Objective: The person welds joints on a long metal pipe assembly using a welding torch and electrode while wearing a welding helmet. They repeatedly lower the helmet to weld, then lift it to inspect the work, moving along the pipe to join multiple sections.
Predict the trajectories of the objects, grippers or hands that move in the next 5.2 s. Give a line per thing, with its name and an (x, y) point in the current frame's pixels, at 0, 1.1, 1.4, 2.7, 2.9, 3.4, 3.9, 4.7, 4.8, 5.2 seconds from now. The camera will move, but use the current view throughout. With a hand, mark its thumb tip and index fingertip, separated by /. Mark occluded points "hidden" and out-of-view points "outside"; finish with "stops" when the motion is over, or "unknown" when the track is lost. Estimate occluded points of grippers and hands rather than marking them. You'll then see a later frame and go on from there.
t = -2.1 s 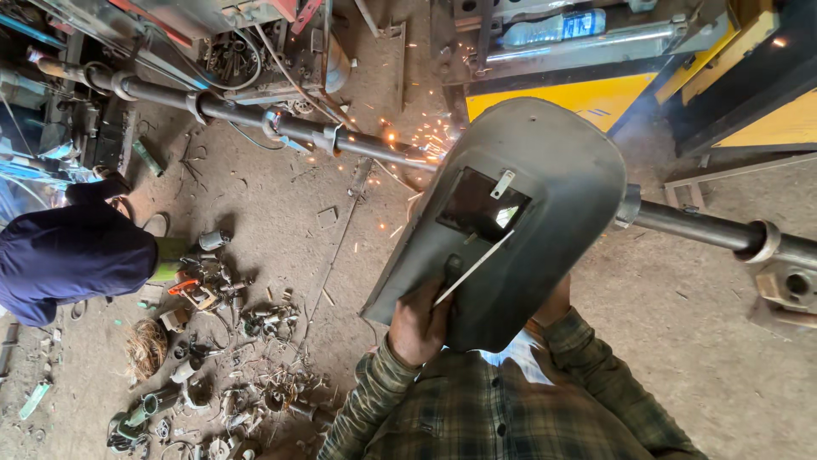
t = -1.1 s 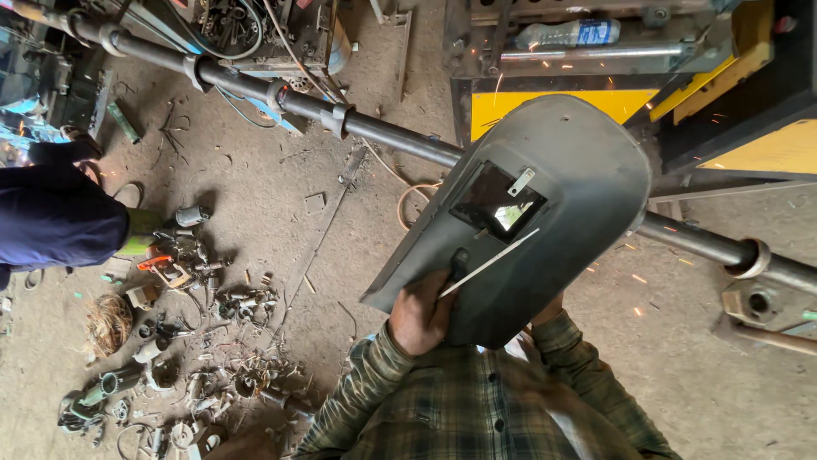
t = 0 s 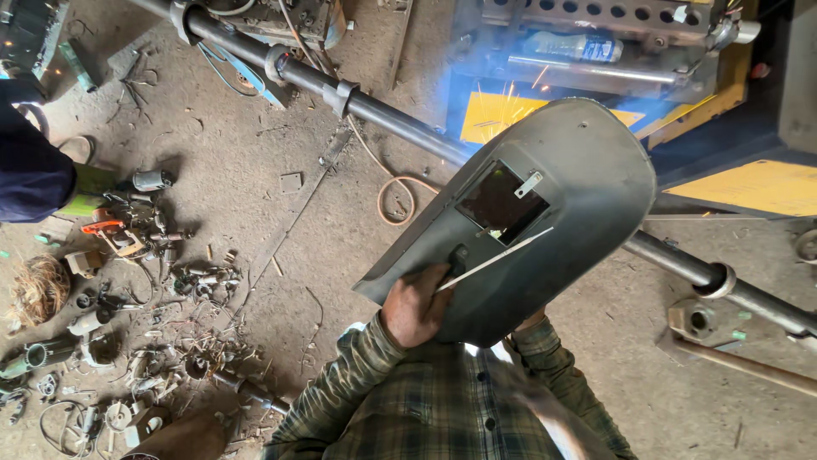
dark handheld welding shield: (518, 220) (522, 224) (522, 224) (521, 241) (509, 243) (445, 269) (562, 356) (606, 412) (609, 412) (612, 391)
electrode holder with orange cable: hidden hidden hidden hidden hidden (542, 255) (650, 297) (528, 310) (528, 310) (521, 297)
thin welding electrode rod: (495, 258) (503, 261) (503, 260) (507, 252) (496, 254) (440, 290) (403, 278) (358, 262) (347, 298) (408, 294)
left hand: (446, 291)/(448, 265) (451, 293)/(452, 267) (452, 294)/(454, 268) (473, 293)/(471, 288) (463, 297)/(459, 299) (394, 308)/(399, 284) (478, 354)/(507, 354) (358, 291)/(356, 273) (350, 316)/(346, 302) (381, 326)/(388, 308)
right hand: (507, 273)/(500, 249) (501, 280)/(492, 253) (500, 281)/(490, 254) (510, 248)/(499, 221) (523, 246)/(511, 218) (556, 242)/(552, 212) (650, 311)/(639, 277) (525, 339)/(509, 305) (530, 333)/(511, 305) (524, 313)/(514, 288)

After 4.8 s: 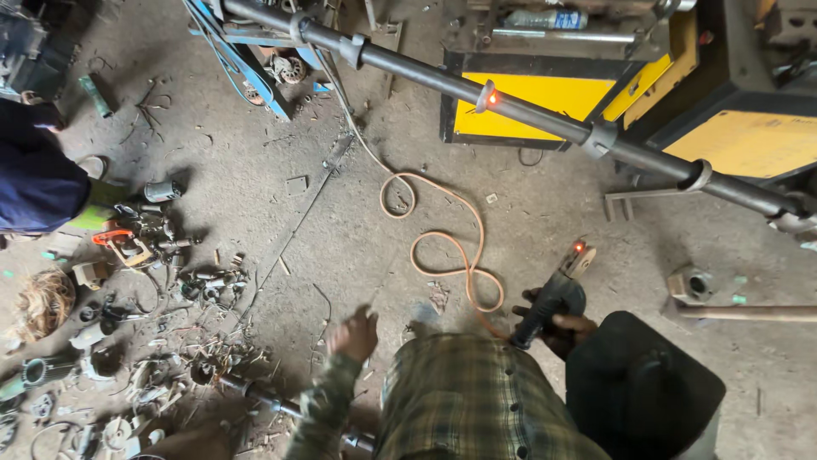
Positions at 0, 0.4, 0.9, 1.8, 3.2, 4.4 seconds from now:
dark handheld welding shield: (642, 386) (642, 368) (652, 378) (656, 390) (664, 397) (689, 370)
electrode holder with orange cable: (553, 296) (544, 286) (542, 276) (549, 270) (566, 286) (554, 323)
thin welding electrode rod: (374, 296) (436, 287) (480, 258) (508, 242) (481, 243) (494, 289)
left hand: (378, 313)/(372, 301) (412, 319)/(417, 302) (439, 295)/(448, 274) (482, 253)/(480, 254) (465, 249)/(481, 235) (664, 434)/(661, 420)
right hand: (558, 316)/(535, 293) (550, 298)/(535, 279) (541, 304)/(564, 250) (552, 285)/(581, 245) (570, 302)/(558, 287) (589, 321)/(571, 317)

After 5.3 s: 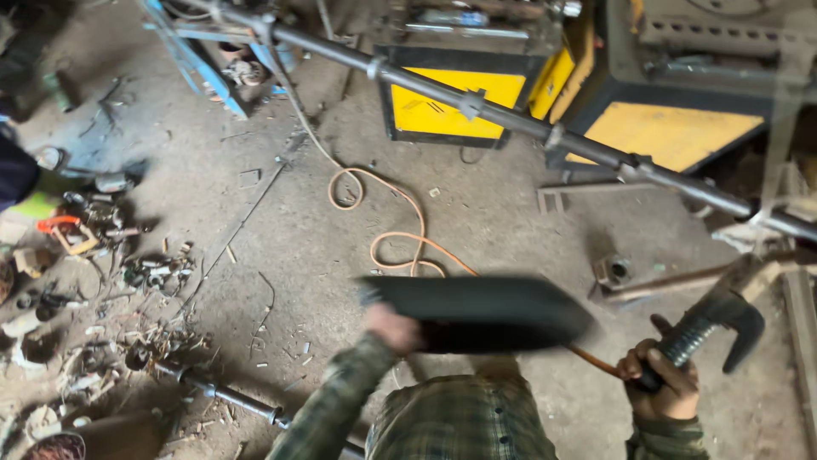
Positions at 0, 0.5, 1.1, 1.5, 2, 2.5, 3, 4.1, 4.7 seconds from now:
dark handheld welding shield: (472, 314) (382, 253) (362, 233) (379, 198) (404, 208) (581, 249) (580, 242) (414, 207) (564, 252)
electrode holder with orange cable: (705, 326) (643, 348) (650, 333) (619, 330) (589, 314) (601, 346) (613, 338) (613, 309) (616, 332)
thin welding electrode rod: (775, 166) (630, 232) (629, 233) (589, 235) (536, 208) (505, 169) hidden (552, 204) (550, 225)
left hand: (438, 318)/(430, 313) (412, 310)/(418, 319) (425, 300)/(426, 295) (423, 278)/(426, 271) (441, 282)/(443, 278) (523, 313)/(513, 297) (528, 313)/(517, 297) (451, 283)/(451, 276) (514, 311)/(505, 294)
right hand: (650, 353)/(653, 324) (605, 376)/(618, 349) (607, 370)/(638, 341) (592, 372)/(620, 344) (575, 358)/(603, 325) (581, 352)/(608, 320) (593, 350)/(613, 320) (597, 356)/(616, 323) (599, 354)/(608, 327)

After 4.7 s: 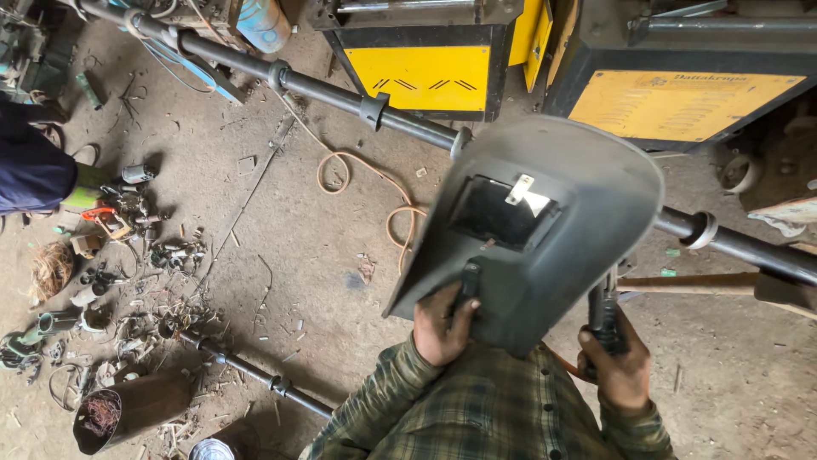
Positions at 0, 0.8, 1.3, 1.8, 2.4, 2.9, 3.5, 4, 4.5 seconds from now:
dark handheld welding shield: (526, 234) (432, 205) (376, 206) (498, 223) (486, 219) (376, 207) (461, 221) (522, 232) (517, 231)
electrode holder with orange cable: (605, 313) (572, 299) (610, 293) (603, 286) (602, 279) (600, 298) (587, 300) (594, 309) (596, 310)
thin welding electrode rod: (532, 198) (531, 228) (534, 179) hidden hidden (530, 182) (561, 230) hidden hidden
left hand: (471, 299)/(463, 281) (434, 282)/(435, 269) (412, 279)/(414, 268) (463, 297)/(458, 280) (461, 293)/(455, 276) (413, 280)/(417, 269) (439, 293)/(435, 278) (467, 303)/(459, 286) (467, 303)/(459, 285)
right hand: (583, 337)/(598, 306) (572, 345)/(594, 306) (599, 346)/(630, 310) (591, 326)/(614, 291) (596, 319)/(609, 287) (589, 347)/(620, 310) (577, 347)/(606, 312) (579, 329)/(605, 295) (580, 325)/(605, 290)

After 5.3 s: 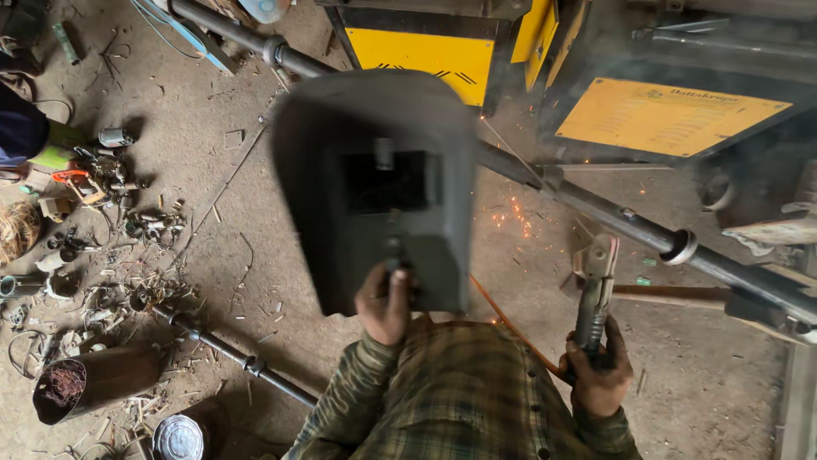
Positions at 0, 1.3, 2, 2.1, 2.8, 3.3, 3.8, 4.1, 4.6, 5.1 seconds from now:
dark handheld welding shield: (379, 192) (524, 234) (528, 239) stops
electrode holder with orange cable: (595, 302) (576, 329) (579, 333) (580, 333) (578, 334) (577, 335) (578, 336) stops
left hand: (400, 272)/(404, 265) (462, 303)/(453, 281) (466, 305)/(458, 285) (466, 306)/(457, 285) (467, 309)/(456, 288) stops
right hand: (571, 346)/(601, 313) (560, 335)/(590, 309) stops

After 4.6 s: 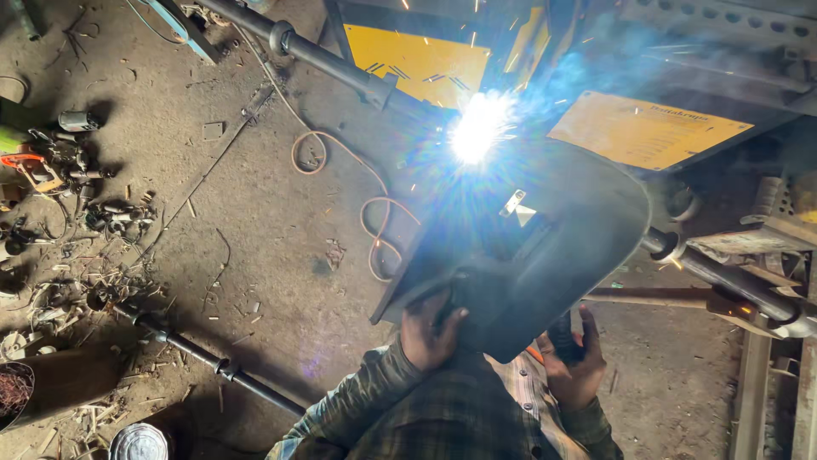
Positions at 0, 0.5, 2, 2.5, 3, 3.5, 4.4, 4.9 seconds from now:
dark handheld welding shield: (518, 245) (521, 244) (520, 242) (521, 243) (522, 239) (496, 244) (429, 318) (444, 394)
electrode holder with orange cable: (563, 337) (563, 341) (561, 339) (560, 339) (560, 337) (592, 322) (655, 316) (648, 336)
thin welding electrode rod: hidden hidden hidden hidden hidden hidden (580, 198) (594, 244)
left hand: (461, 310)/(451, 290) (463, 313)/(451, 295) (462, 311)/(452, 293) (462, 311)/(452, 292) (463, 306)/(454, 286) (452, 305)/(442, 289) (484, 377)/(487, 372) (498, 438)/(496, 424)
right hand: (543, 336)/(584, 309) (542, 335)/(585, 308) (540, 327)/(575, 303) (538, 330)/(580, 303) (539, 335)/(582, 307) (564, 362)/(606, 333) (661, 365)/(660, 330) (664, 382)/(661, 346)

